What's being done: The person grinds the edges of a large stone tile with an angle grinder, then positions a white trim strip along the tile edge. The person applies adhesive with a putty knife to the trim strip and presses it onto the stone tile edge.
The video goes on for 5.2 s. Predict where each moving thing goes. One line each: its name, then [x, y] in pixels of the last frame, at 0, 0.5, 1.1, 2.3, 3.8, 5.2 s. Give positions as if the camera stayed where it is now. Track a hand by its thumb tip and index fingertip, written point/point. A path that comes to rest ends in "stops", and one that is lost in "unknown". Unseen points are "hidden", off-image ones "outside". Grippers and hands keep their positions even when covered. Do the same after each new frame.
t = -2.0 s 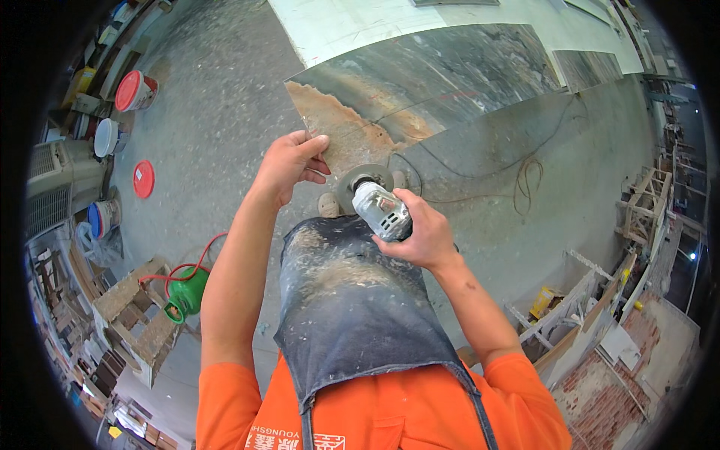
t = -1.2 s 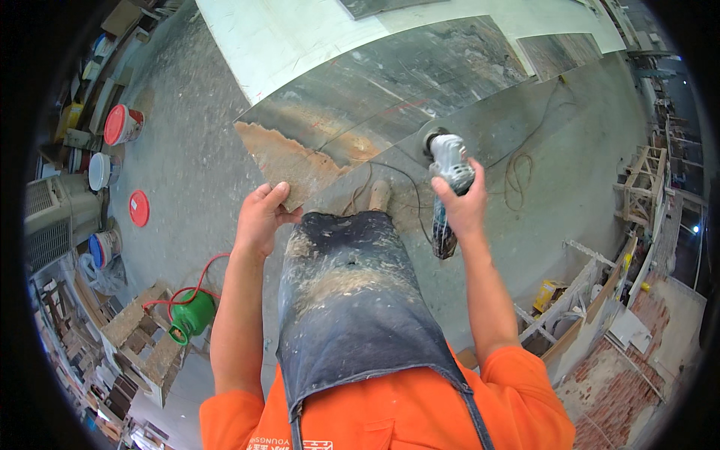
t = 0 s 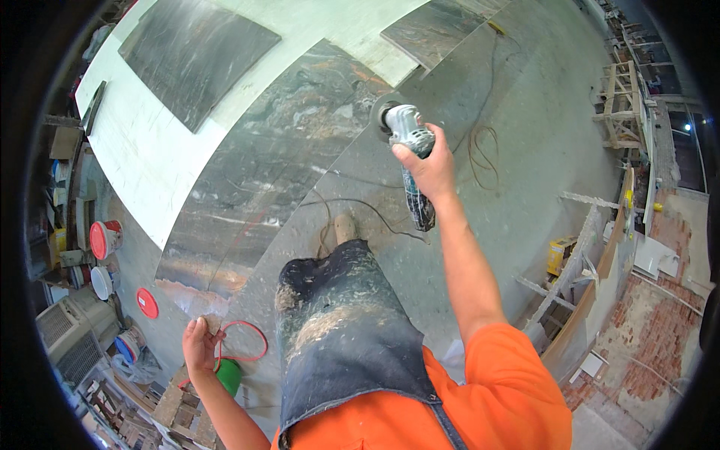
angle grinder: [411, 152] [425, 212] [351, 360] [177, 308] [259, 386] [159, 326]
gray stone tile with orange end: [268, 169] [268, 169] [268, 169] [268, 169] [282, 172] [324, 188]
metal spring clamp: [93, 108] [93, 108] [93, 108] [93, 108] [93, 108] [109, 53]
left hand: [199, 318]/[207, 317] [173, 315]/[174, 310] [217, 223]/[228, 205] [225, 221]/[240, 204] [212, 301]/[229, 283] [119, 58]/[123, 46]
right hand: [395, 149]/[423, 126] [434, 186]/[440, 182] [355, 362]/[387, 345] [167, 315]/[189, 314] [254, 387]/[286, 393] [150, 336]/[178, 343]

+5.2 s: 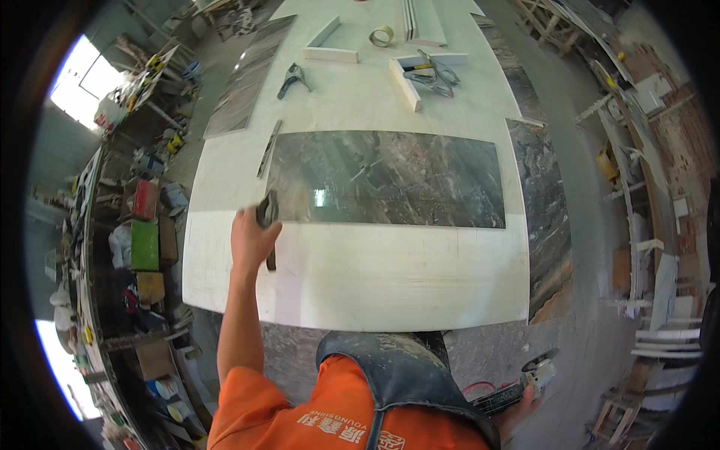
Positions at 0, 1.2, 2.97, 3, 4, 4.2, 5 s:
angle grinder: [520, 385] [482, 414] [438, 388] [439, 385] [432, 390] [418, 402] [387, 433]
dark gray stone tile: [385, 178] [385, 178] [368, 318] [369, 318] [373, 320] [371, 317] [374, 314]
metal spring clamp: [268, 219] [342, 87] stops
thin dark stone strip: [269, 148] [288, 103] [282, 105] stops
left hand: [276, 224]/[261, 211] [262, 117]/[263, 108] [372, 275]/[385, 255] [371, 275]/[384, 255] [376, 280]/[389, 259] stops
right hand: [531, 389]/[537, 380] [486, 417]/[506, 415] [449, 381]/[457, 373] [450, 377]/[457, 369] [438, 380]/[452, 378] [418, 399]/[434, 395] [398, 427]/[402, 427]

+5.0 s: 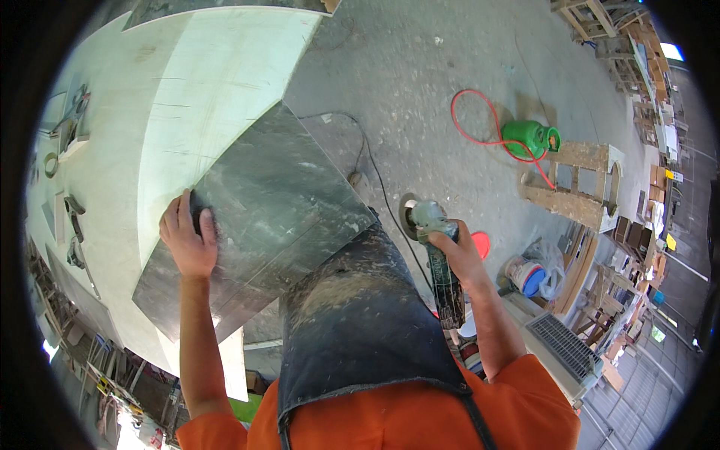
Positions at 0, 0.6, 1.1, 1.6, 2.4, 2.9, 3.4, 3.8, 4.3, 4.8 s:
angle grinder: [436, 250] [466, 229] [462, 245] [413, 264] [352, 289] [288, 358] [287, 359] [292, 309] [320, 196] [388, 140]
dark gray stone tile: [257, 219] [230, 222] [209, 194] [219, 204] [222, 231] [223, 248] [222, 251] [227, 242] [233, 223] [236, 224]
left hand: [207, 214]/[187, 192] [297, 237]/[275, 202] [197, 180]/[171, 169] [168, 230]/[146, 228] [189, 284]/[166, 271] [216, 327]/[194, 312] [214, 327]/[193, 311] [215, 331]/[194, 314] [215, 343]/[196, 326] [216, 344]/[198, 328]
right hand: [432, 234]/[439, 225] [474, 208]/[473, 198] [467, 231]/[469, 217] [405, 277]/[416, 226] [352, 314]/[359, 265] [308, 367]/[278, 347] [308, 368]/[277, 348] [309, 328]/[289, 293] [321, 222]/[324, 167] [377, 118]/[388, 96]

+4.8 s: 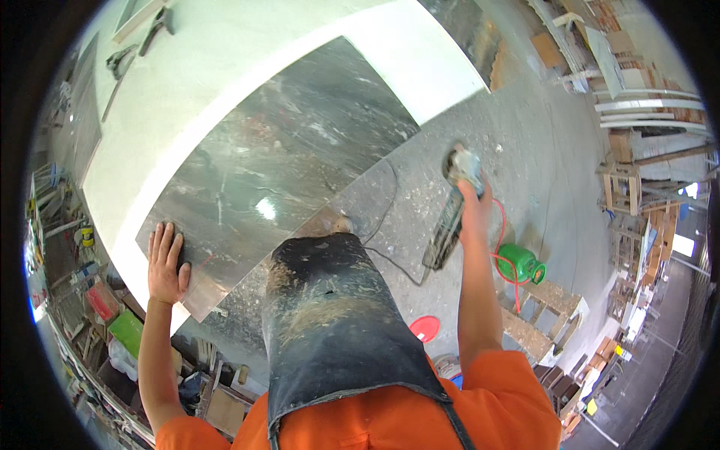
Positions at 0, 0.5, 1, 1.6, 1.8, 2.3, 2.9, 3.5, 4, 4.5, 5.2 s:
angle grinder: [456, 200] [394, 243] [152, 243] [133, 251] [142, 235] [212, 146] [413, 51] [397, 22] [391, 30] [398, 35] [404, 26]
dark gray stone tile: [276, 174] [283, 186] [299, 186] [299, 188] [305, 194] [299, 215] [307, 210] [286, 180] [286, 190] [291, 187] [265, 168]
left hand: [186, 261]/[178, 233] [212, 249]/[200, 222] [230, 270]/[230, 248] [229, 272]/[230, 239] [236, 274]/[231, 247] [233, 282]/[223, 251] [219, 289]/[211, 264] [214, 295]/[194, 276] [217, 319]/[215, 312] [217, 316]/[220, 310] [180, 308]/[176, 305]
right hand: [463, 181]/[473, 171] [408, 205]/[407, 184] [166, 263]/[167, 200] [157, 274]/[154, 215] [166, 259]/[168, 200] [236, 173]/[248, 111] [407, 58]/[422, 31] [427, 37]/[406, 43] [418, 50]/[401, 55] [430, 91]/[436, 63] [403, 98]/[421, 88]

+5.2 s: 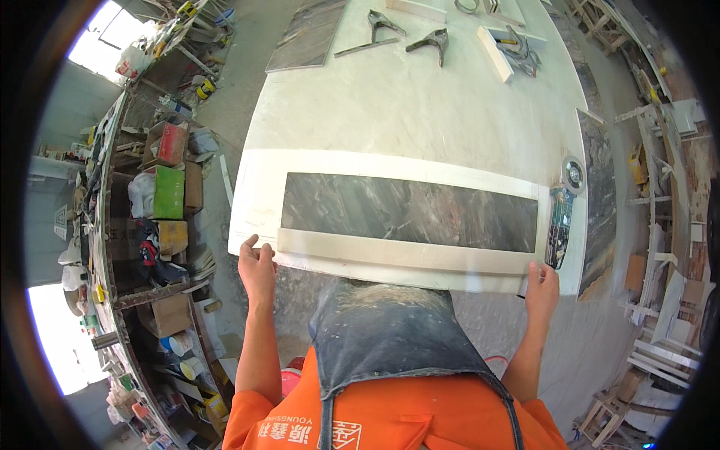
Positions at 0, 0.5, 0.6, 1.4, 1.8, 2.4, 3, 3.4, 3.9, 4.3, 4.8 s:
dark gray stone tile: [409, 219] [403, 220] [390, 216] [313, 211] [317, 210] [309, 213] [309, 213] [309, 213] [309, 213] [309, 213] [331, 233]
gray stone tile with brown veins: [308, 32] [308, 32] [308, 32] [308, 32] [308, 32] [318, 25] [325, 16] [325, 17] [326, 15] [343, 35] [304, 7]
white trim strip: [405, 252] [394, 256] [379, 254] [284, 227] [289, 220] [278, 231] [278, 231] [278, 231] [278, 231] [278, 231] [294, 241]
left hand: [267, 247]/[260, 238] [281, 241]/[275, 235] [269, 224]/[264, 219] [249, 130]/[261, 127] [273, 115]/[286, 121] [311, 23]/[320, 35] outside outside outside outside/[329, 7] [273, 93]/[279, 104]
right hand: [532, 265]/[544, 264] [524, 266]/[528, 268] [508, 285]/[513, 288] [335, 333]/[333, 345] [310, 335]/[308, 342] [257, 165]/[275, 171] [281, 80]/[296, 97] [288, 72]/[293, 84] [288, 65]/[292, 78] [232, 177]/[233, 187] [315, 324]/[320, 338]

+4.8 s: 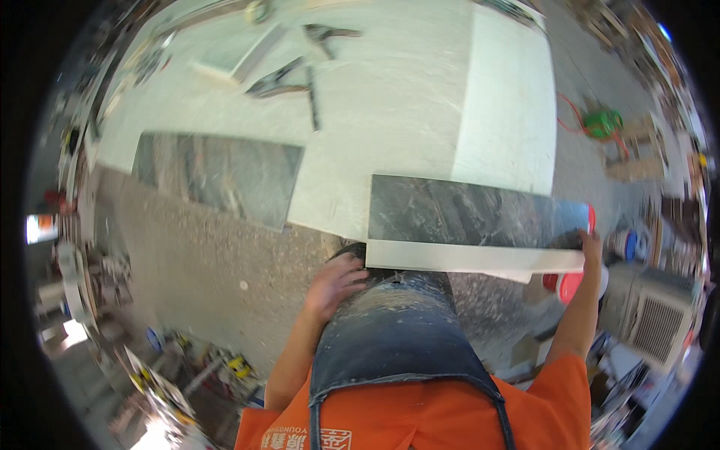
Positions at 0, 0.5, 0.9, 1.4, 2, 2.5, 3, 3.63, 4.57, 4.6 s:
dark gray stone tile: [478, 217] [464, 210] [464, 212] [464, 210] [463, 210] [463, 211] [463, 213] [461, 216] [458, 231] [457, 232]
white trim strip: [478, 259] [465, 255] [459, 257] [457, 256] [457, 256] [456, 256] [455, 258] [455, 259] [450, 273] [449, 274]
left hand: [343, 262]/[353, 256] [356, 241]/[361, 232] [349, 242]/[353, 231] [349, 240]/[352, 230] [347, 241]/[349, 228] [346, 242]/[347, 230] [346, 242]/[345, 230] [346, 242]/[344, 229] [338, 143]/[350, 142] [337, 144]/[349, 145]
right hand: [580, 228]/[584, 229] [575, 245]/[573, 252] [571, 258]/[571, 266] [572, 260]/[573, 268] [571, 258]/[572, 264] [572, 254]/[573, 262] [571, 255]/[574, 264] [570, 255]/[571, 263] [570, 263]/[570, 271] [570, 264]/[570, 272]

